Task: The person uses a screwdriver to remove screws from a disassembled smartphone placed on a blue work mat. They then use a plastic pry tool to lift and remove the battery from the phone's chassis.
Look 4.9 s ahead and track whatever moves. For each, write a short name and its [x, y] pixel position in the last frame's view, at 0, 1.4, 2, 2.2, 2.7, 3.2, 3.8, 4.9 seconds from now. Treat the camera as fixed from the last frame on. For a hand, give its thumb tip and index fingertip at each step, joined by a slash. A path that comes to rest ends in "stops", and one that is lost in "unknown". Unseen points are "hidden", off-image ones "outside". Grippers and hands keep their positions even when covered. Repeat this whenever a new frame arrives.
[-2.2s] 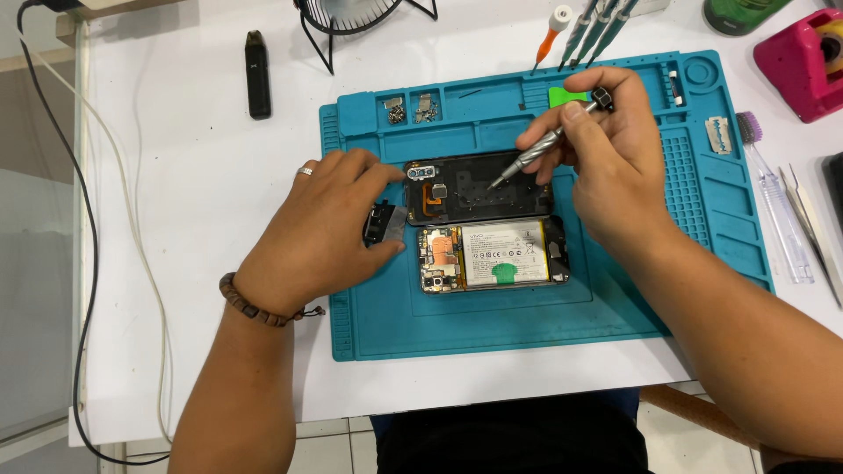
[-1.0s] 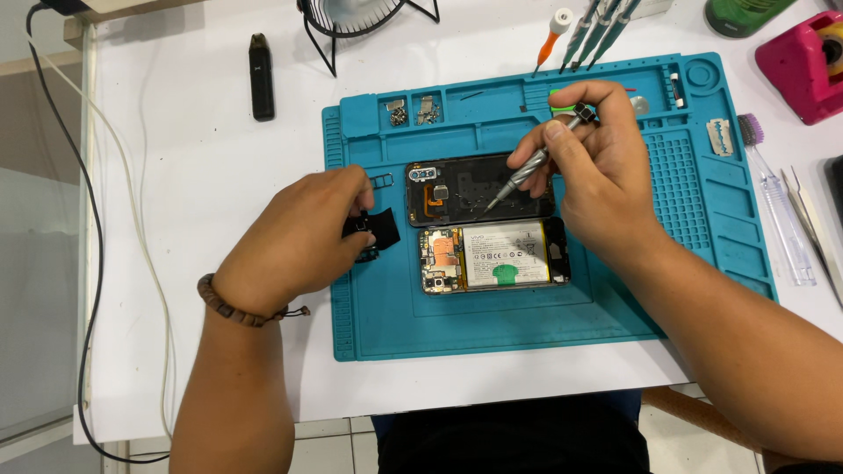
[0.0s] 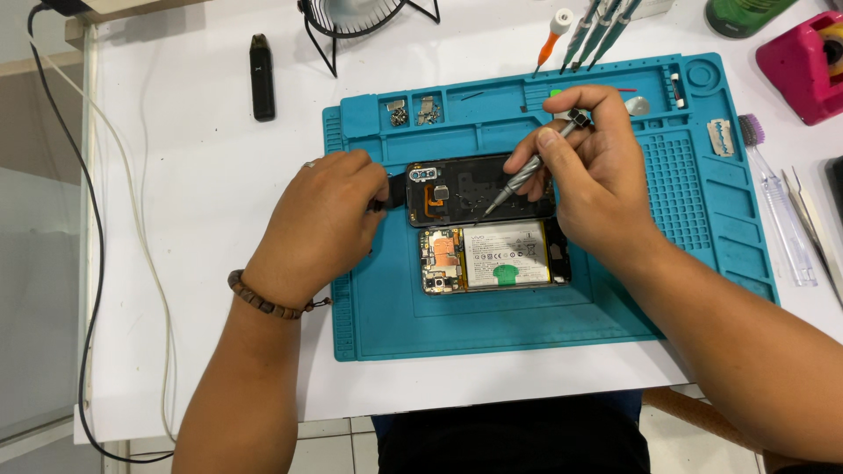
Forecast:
silver precision screwdriver: [535, 162] [538, 164] [573, 167] [590, 171] [585, 170] [581, 168] [547, 167] [539, 155]
left hand: [376, 211]/[378, 203] [356, 186]/[352, 204] [501, 293]/[502, 230] [507, 294]/[495, 242] [533, 291]/[527, 231] [545, 288]/[555, 232] stops
right hand: [544, 131]/[548, 113] [544, 135]/[549, 115] [577, 140]/[581, 117] [595, 144]/[598, 134] [585, 142]/[582, 119] [570, 149]/[581, 111] [533, 182]/[539, 122] [534, 169]/[533, 110]

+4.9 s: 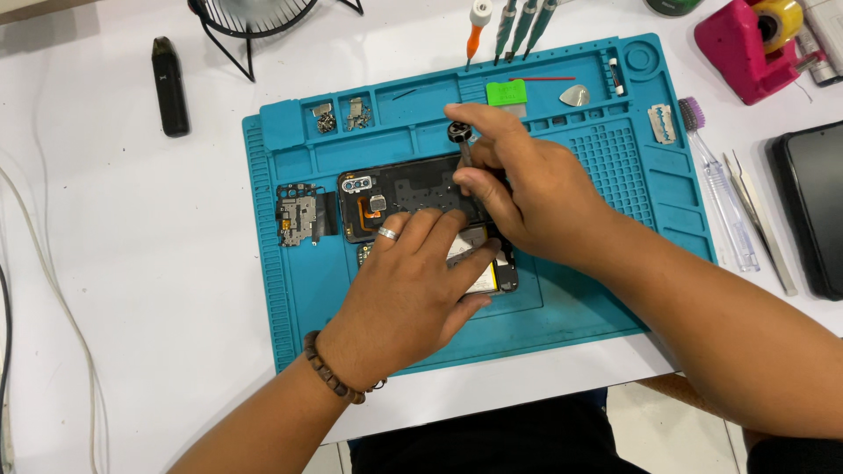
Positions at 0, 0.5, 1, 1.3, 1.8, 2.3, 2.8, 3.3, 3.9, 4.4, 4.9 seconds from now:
silver precision screwdriver: [468, 161] [439, 158] [464, 131] [517, 117] [532, 207] [529, 203] [528, 202] [526, 203] [534, 191] [542, 172] [545, 167]
small black speaker module: [506, 265] [506, 265] [506, 265] [506, 265] [508, 258] [526, 259] [528, 258] [528, 257] [528, 248] [484, 233] [473, 224]
left hand: [487, 298]/[494, 246] [485, 303]/[494, 246] [483, 303]/[501, 239] [487, 302]/[505, 239] [484, 302]/[493, 240] [485, 302]/[484, 228] [484, 302]/[492, 248] [484, 302]/[490, 251] [483, 300]/[490, 243] [486, 268]/[463, 236] [483, 267]/[454, 236]
right hand: [465, 175]/[455, 112] [436, 172]/[417, 113] [468, 147]/[458, 80] [534, 123]/[499, 99] [525, 230]/[515, 235] [519, 229]/[537, 231] [520, 226]/[538, 229] [523, 227]/[541, 227] [527, 216]/[518, 207] [495, 196]/[487, 189] [493, 190]/[487, 182]

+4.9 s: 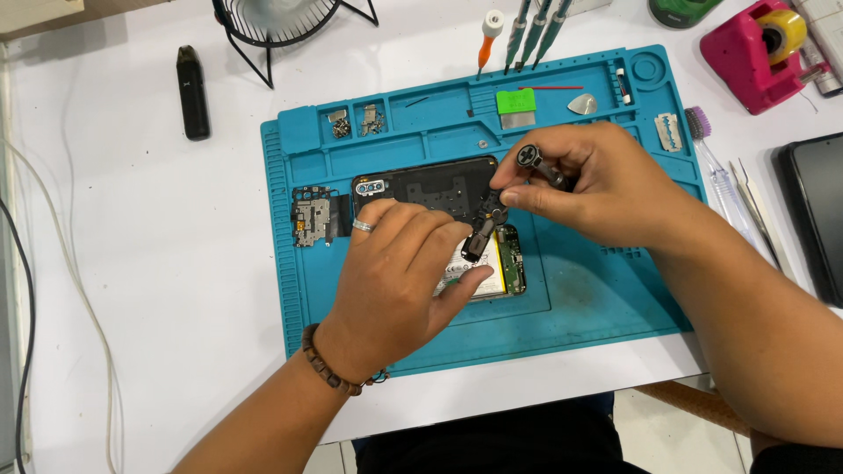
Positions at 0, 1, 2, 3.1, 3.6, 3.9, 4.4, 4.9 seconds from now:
silver precision screwdriver: [553, 172] [535, 185] [535, 163] [536, 158] [546, 169] [542, 180] [530, 183] [525, 184]
small black speaker module: [483, 226] [446, 202] [357, 154] [312, 207] stops
left hand: [493, 268]/[465, 237] [420, 206]/[421, 183] [329, 174]/[340, 166] [291, 226]/[299, 218] [393, 300]/[361, 261] [469, 309]/[445, 256] [472, 309]/[459, 259] [472, 308]/[457, 258]
right hand: [502, 194]/[497, 186] [489, 215]/[484, 191] [511, 169]/[498, 153] [523, 161]/[499, 121] [548, 132]/[535, 93] [551, 135]/[531, 105] [530, 141]/[512, 125] [522, 143]/[511, 127]

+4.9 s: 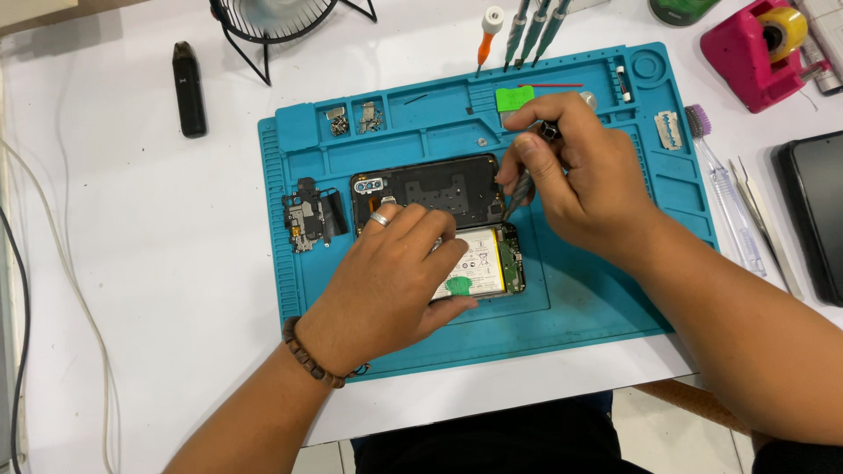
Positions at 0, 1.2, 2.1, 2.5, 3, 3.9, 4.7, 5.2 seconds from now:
silver precision screwdriver: [526, 182] [522, 177] [508, 162] [520, 158] [518, 161] hidden [568, 172] [568, 172]
phone chassis with battery: [456, 266] [456, 266] [456, 266] [456, 266] [456, 266] [456, 266] [440, 267] [425, 255]
left hand: [472, 306]/[457, 256] [494, 311]/[504, 263] [496, 310]/[506, 262] [495, 309]/[503, 264] [493, 311]/[505, 261] [461, 306]/[426, 252] [450, 253]/[428, 231] [375, 208]/[380, 202]
right hand: [523, 140]/[512, 125] [510, 145]/[508, 116] [475, 146]/[485, 105] [487, 139]/[503, 105] [488, 140]/[504, 108] [502, 217]/[517, 165] [462, 295]/[467, 259] [457, 251]/[456, 246]

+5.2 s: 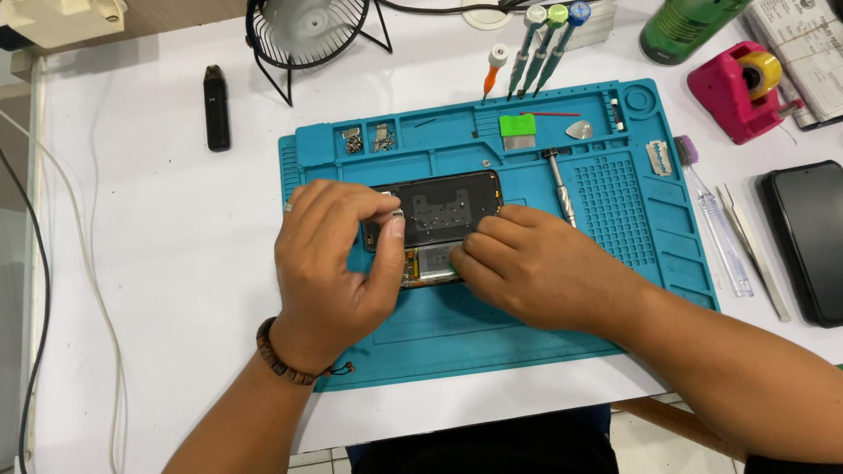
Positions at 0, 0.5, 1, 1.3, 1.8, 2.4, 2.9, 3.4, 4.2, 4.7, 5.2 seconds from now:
phone chassis with battery: [432, 265] [458, 209] [431, 249] [448, 274] [448, 270] [437, 263] [427, 250] [429, 253] [436, 262] [433, 259] [431, 255]
thin silver pry pick: [580, 130] [580, 130] [580, 130] [580, 130] [573, 129] [578, 125] [476, 217] [474, 229] [478, 245] [475, 243] [468, 238]
left hand: [392, 216]/[395, 212] [411, 252]/[366, 174] [425, 233]/[426, 203] [452, 257]/[451, 208] [453, 253]/[460, 221] [441, 242]/[445, 217] [428, 233]/[423, 212] [437, 237]/[432, 209] [449, 252]/[445, 223] [448, 249]/[443, 226] [442, 250]/[434, 221]
right hand: [463, 261]/[461, 257] [495, 244]/[484, 205] [585, 114]/[593, 106] [591, 125]/[598, 109] [582, 126]/[594, 119] [588, 133]/[593, 134] [485, 229]/[492, 231] [482, 244]/[493, 244] [492, 260]/[505, 262] [488, 260]/[501, 261] [481, 254]/[489, 260]

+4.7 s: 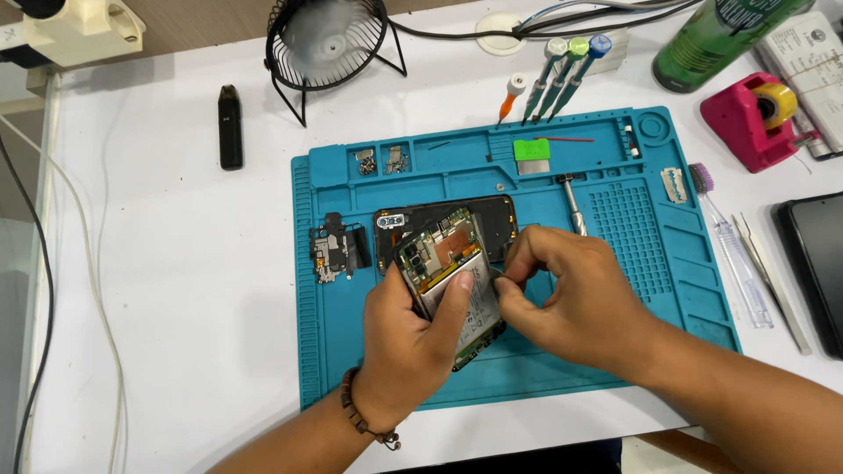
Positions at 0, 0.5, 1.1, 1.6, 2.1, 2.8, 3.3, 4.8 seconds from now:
phone chassis with battery: [450, 286] [448, 282] [445, 281] [437, 275] [430, 280] [432, 285] [443, 285] [456, 303]
thin silver pry pick: [495, 273] [487, 267] [484, 265] [487, 257] [478, 270] [483, 281] [489, 278] hidden
left hand: [467, 278]/[460, 252] [461, 278]/[451, 246] [460, 283]/[452, 249] [448, 271]/[445, 239] [425, 260]/[431, 247] [437, 273]/[440, 245] [468, 282]/[428, 221] [489, 292]/[454, 243]
right hand: [505, 286]/[519, 289] [497, 281]/[506, 287] [491, 275]/[502, 284] [493, 266]/[501, 277] [484, 281]/[489, 289] [482, 285]/[484, 293] [490, 287]/[499, 299] [472, 278]/[478, 265]

